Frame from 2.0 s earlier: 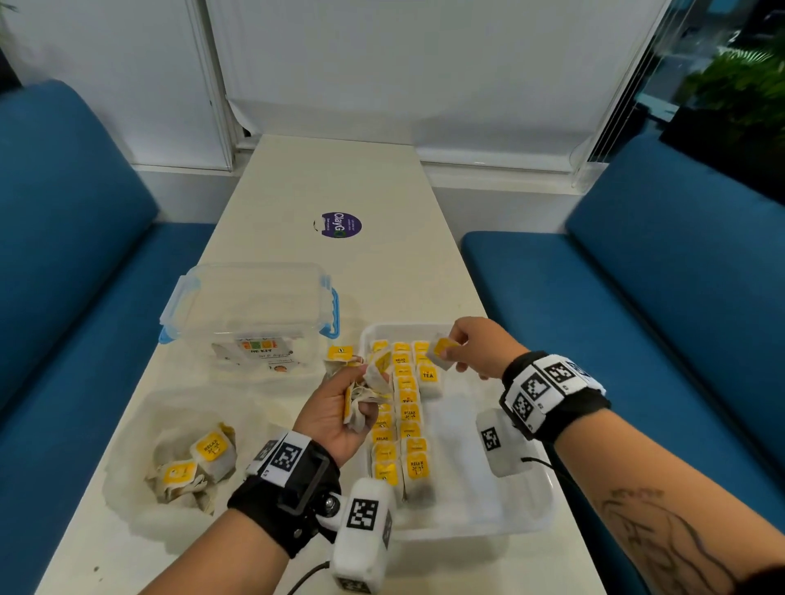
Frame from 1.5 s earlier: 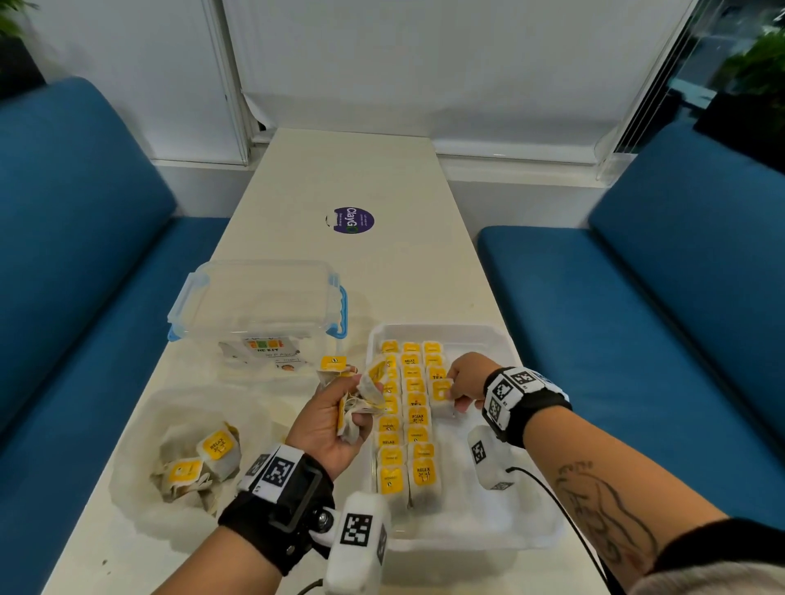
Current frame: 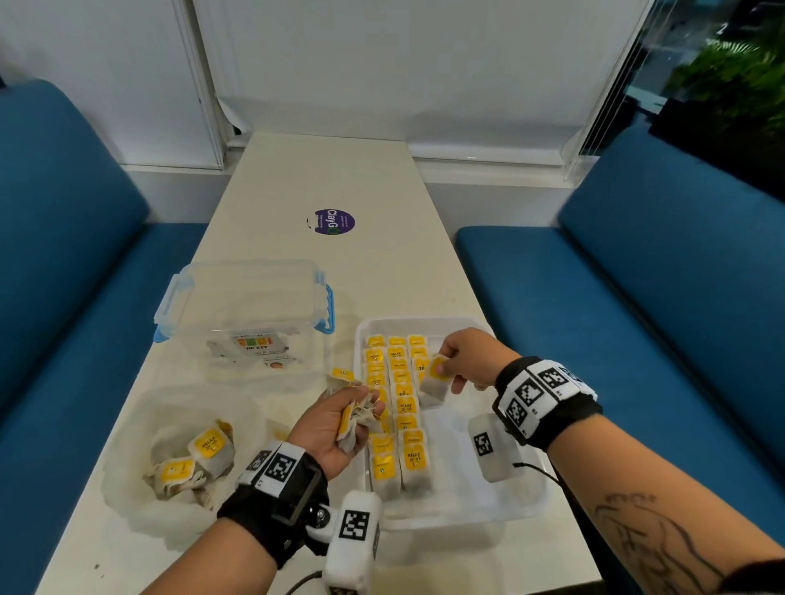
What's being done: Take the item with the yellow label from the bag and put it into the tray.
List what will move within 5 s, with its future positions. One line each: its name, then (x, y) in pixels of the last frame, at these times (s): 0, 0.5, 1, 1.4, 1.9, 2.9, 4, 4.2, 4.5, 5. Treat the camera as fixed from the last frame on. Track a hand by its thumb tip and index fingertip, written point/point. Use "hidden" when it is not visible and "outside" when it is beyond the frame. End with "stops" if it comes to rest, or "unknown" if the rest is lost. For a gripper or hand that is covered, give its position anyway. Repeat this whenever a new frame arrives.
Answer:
bunch of yellow-label tea bags: (353, 415) (359, 412) (364, 412) (378, 434) (367, 448) (365, 436) (377, 430) (377, 437) (374, 437) (364, 445)
yellow-label tea bag: (437, 374) (433, 403) (426, 392) (430, 398) (430, 398) hidden hidden hidden hidden hidden
yellow-label tea bag: hidden hidden hidden (384, 387) (384, 399) (434, 409) hidden hidden (433, 415) (433, 415)
yellow-label tea bag: hidden hidden hidden hidden hidden hidden (381, 391) (382, 401) (385, 384) (394, 405)
left hand: (368, 387)/(372, 392) (374, 388)/(375, 389) (378, 390)/(383, 392) (403, 411)/(400, 405) (395, 427)/(405, 408) (380, 403)/(389, 394) (366, 370)/(403, 400) (368, 370)/(406, 407) (386, 382)/(398, 397) (388, 400)/(399, 413)
right hand: (435, 366)/(442, 369) (446, 406)/(434, 390) (428, 392)/(430, 367) (406, 361)/(367, 369) (395, 402)/(389, 397) (446, 396)/(444, 397) (381, 407)/(379, 381) (376, 401)/(382, 389) (387, 380)/(392, 372) (402, 402)/(385, 394)

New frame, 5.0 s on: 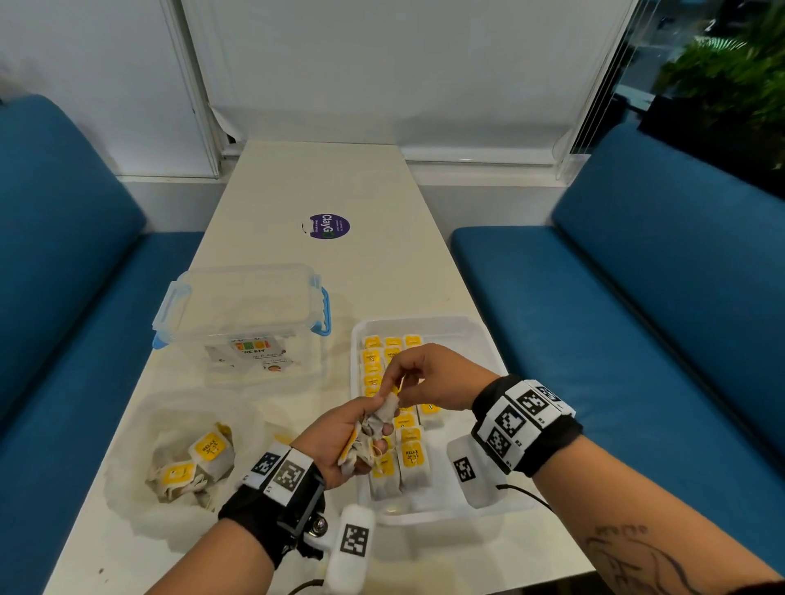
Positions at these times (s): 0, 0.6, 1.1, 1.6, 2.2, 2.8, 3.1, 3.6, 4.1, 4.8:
bunch of yellow-label tea bags: (362, 443) (365, 447) (374, 449) (362, 443) (361, 442) (360, 441) (359, 440) (367, 426) (375, 410) (377, 425)
yellow-label tea bag: (389, 402) (386, 405) (389, 398) (428, 357) (439, 433) (433, 421) stops
left hand: (384, 398)/(395, 411) (385, 406)/(393, 414) (398, 410)/(391, 410) (382, 400)/(381, 408) (380, 399)/(380, 406) (378, 398)/(379, 404) (379, 398)/(380, 405) (378, 387)/(384, 389) (364, 366)/(380, 358) (364, 361)/(395, 380)
right hand: (397, 400)/(380, 392) (386, 398)/(387, 381) (388, 396)/(400, 390) (431, 351)/(440, 353) (446, 425)/(438, 422) (432, 419)/(444, 410) (434, 420)/(443, 417) (429, 372)/(436, 364) (386, 392)/(396, 375) (403, 366)/(393, 366)

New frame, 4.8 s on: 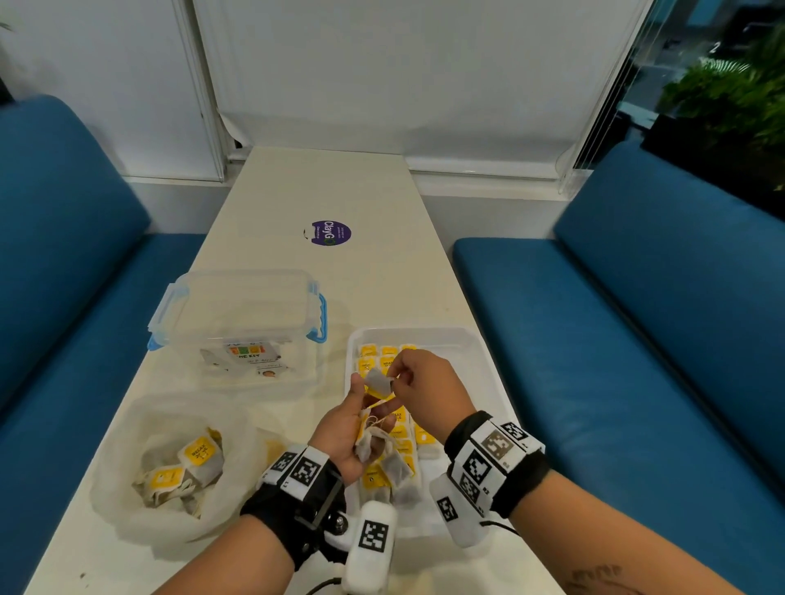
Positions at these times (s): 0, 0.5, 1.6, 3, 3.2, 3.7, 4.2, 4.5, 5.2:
bunch of yellow-label tea bags: (369, 436) (370, 431) (358, 437) (344, 442) (347, 442) (335, 447) (374, 437) (379, 433) (367, 438)
yellow-label tea bag: (378, 383) (380, 381) (425, 382) (428, 451) stops
yellow-label tea bag: (395, 469) (395, 469) (395, 469) (395, 469) (395, 469) (394, 463) (397, 383) (416, 390) (408, 405)
left hand: (358, 370)/(389, 390) (389, 390)/(391, 385) (371, 380)/(393, 395) (365, 392)/(374, 397) (367, 392)/(376, 396) (356, 394)/(365, 398) (394, 378)/(406, 389) (403, 389)/(402, 391) (393, 400)/(398, 394)
right hand: (397, 376)/(387, 376) (386, 375)/(389, 377) (425, 366)/(436, 370) (418, 444)/(425, 424) (398, 459)/(412, 444) (400, 452)/(412, 452) (410, 389)/(418, 384) (419, 401)/(423, 393) (410, 411)/(418, 398)

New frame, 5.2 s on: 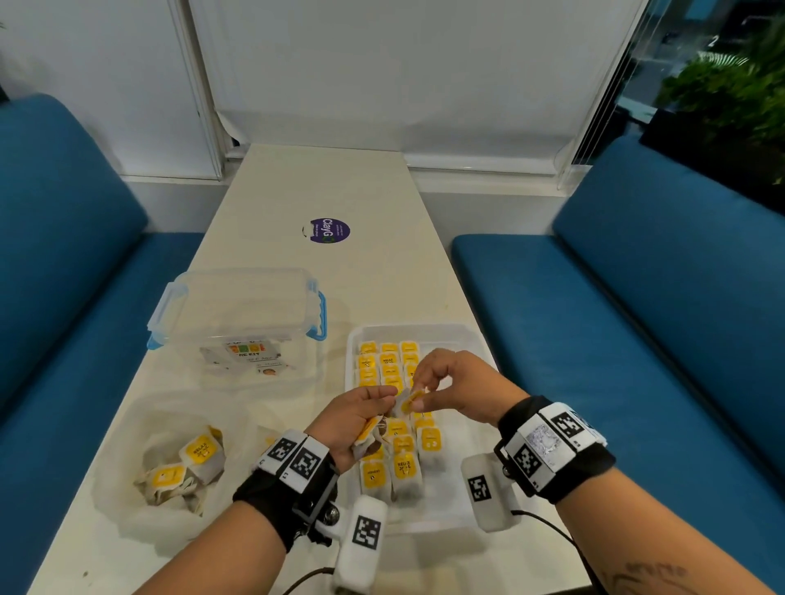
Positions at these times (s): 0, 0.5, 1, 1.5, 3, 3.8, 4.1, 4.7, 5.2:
bunch of yellow-label tea bags: (368, 434) (363, 434) (356, 443) (355, 446) (393, 416) hidden hidden hidden hidden
yellow-label tea bag: (408, 401) (437, 445) (433, 465) (432, 467) (430, 459) stops
yellow-label tea bag: hidden hidden hidden hidden (420, 403) (440, 337) (433, 347) stops
yellow-label tea bag: hidden hidden hidden hidden hidden (382, 403) (384, 406) (381, 400) (400, 389)
left hand: (393, 397)/(399, 390) (380, 391)/(386, 389) (375, 397)/(381, 396) (373, 399)/(379, 398) (408, 396)/(406, 389) (386, 385)/(399, 383) (381, 393)/(397, 381) (380, 386)/(398, 377) (388, 397)/(403, 370)
right hand: (410, 407)/(418, 395) (443, 434)/(443, 437) (444, 461)/(450, 461) (427, 458)/(442, 459) (422, 393)/(427, 380) (451, 338)/(440, 342) (446, 347)/(441, 353) (448, 338)/(450, 327) (399, 398)/(420, 392)

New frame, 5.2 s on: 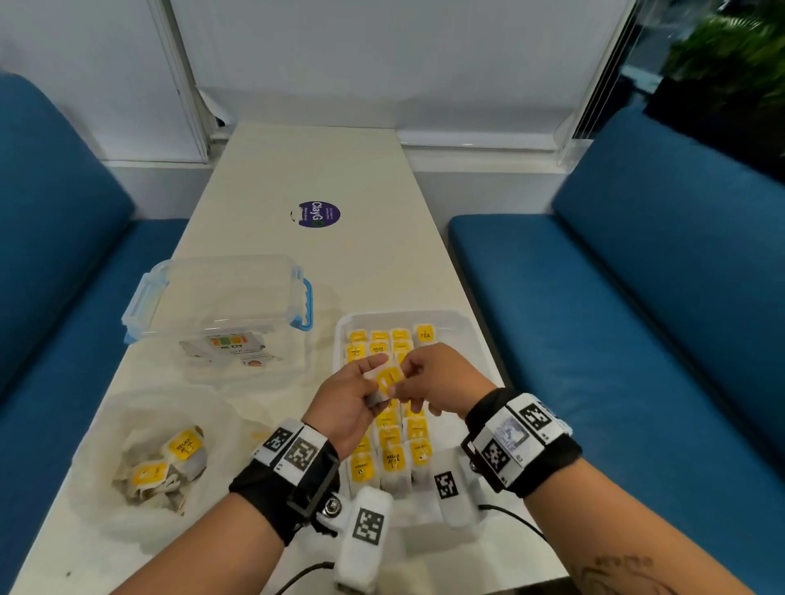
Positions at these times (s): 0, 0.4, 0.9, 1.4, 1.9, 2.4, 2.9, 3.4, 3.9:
yellow-label tea bag: (386, 382) (421, 344) (438, 346) (428, 346) (425, 347) stops
clump of yellow-label tea bags: (167, 461) (167, 461) (167, 461) (167, 461) (167, 461) (167, 461) (188, 441) (165, 469) (200, 381)
left hand: (375, 389)/(390, 360) (341, 394)/(357, 369) (344, 418)/(344, 375) (343, 421)/(346, 376) (336, 407)/(338, 377) (121, 471)/(127, 447) (73, 503)/(107, 431) (113, 496)/(127, 428) (114, 387)/(123, 372)
right hand: (386, 390)/(407, 384) (423, 330)/(429, 343) (452, 331)/(446, 335) (437, 333)/(436, 334) (395, 315)/(402, 306) (151, 445)/(130, 453) (153, 510)/(123, 490) (162, 469)/(146, 467) (182, 386)/(180, 368)

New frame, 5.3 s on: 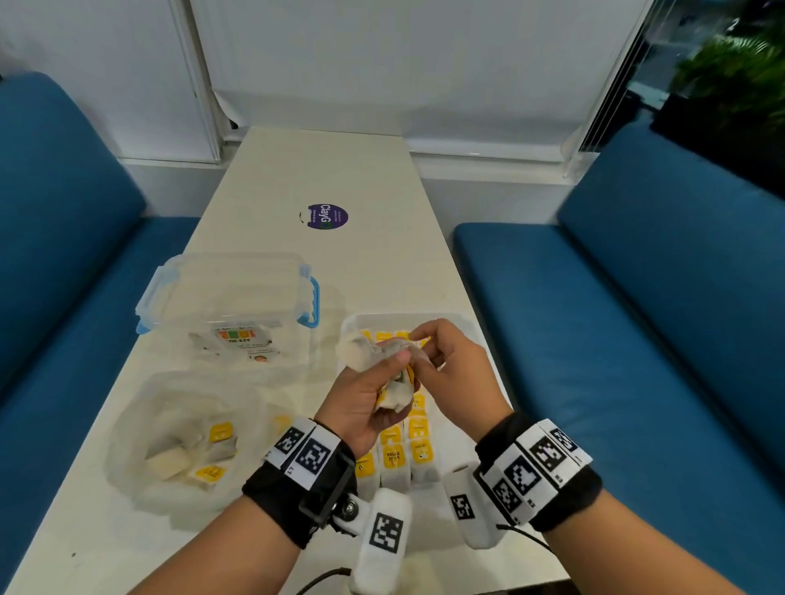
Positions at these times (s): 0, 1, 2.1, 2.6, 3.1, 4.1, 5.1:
clump of yellow-label tea bags: (388, 374) (368, 410) (372, 433) (376, 446) (377, 428) (359, 421) (362, 408)
yellow-label tea bag: hidden (442, 349) (429, 363) (429, 363) (429, 363) (429, 363) hidden
yellow-label tea bag: (357, 353) (344, 378) (359, 387) (382, 391) (396, 372) (448, 367) (435, 382)
left hand: (404, 347)/(407, 345) (388, 376)/(393, 378) (397, 393)/(403, 397) (409, 412)/(406, 417) (403, 381)/(409, 393) (375, 376)/(379, 378) (367, 365)/(382, 374)
right hand: (406, 346)/(408, 343) (449, 338)/(446, 342) (403, 343)/(409, 339) (387, 380)/(394, 377) (414, 356)/(403, 356) (452, 354)/(447, 363) (421, 365)/(427, 358)

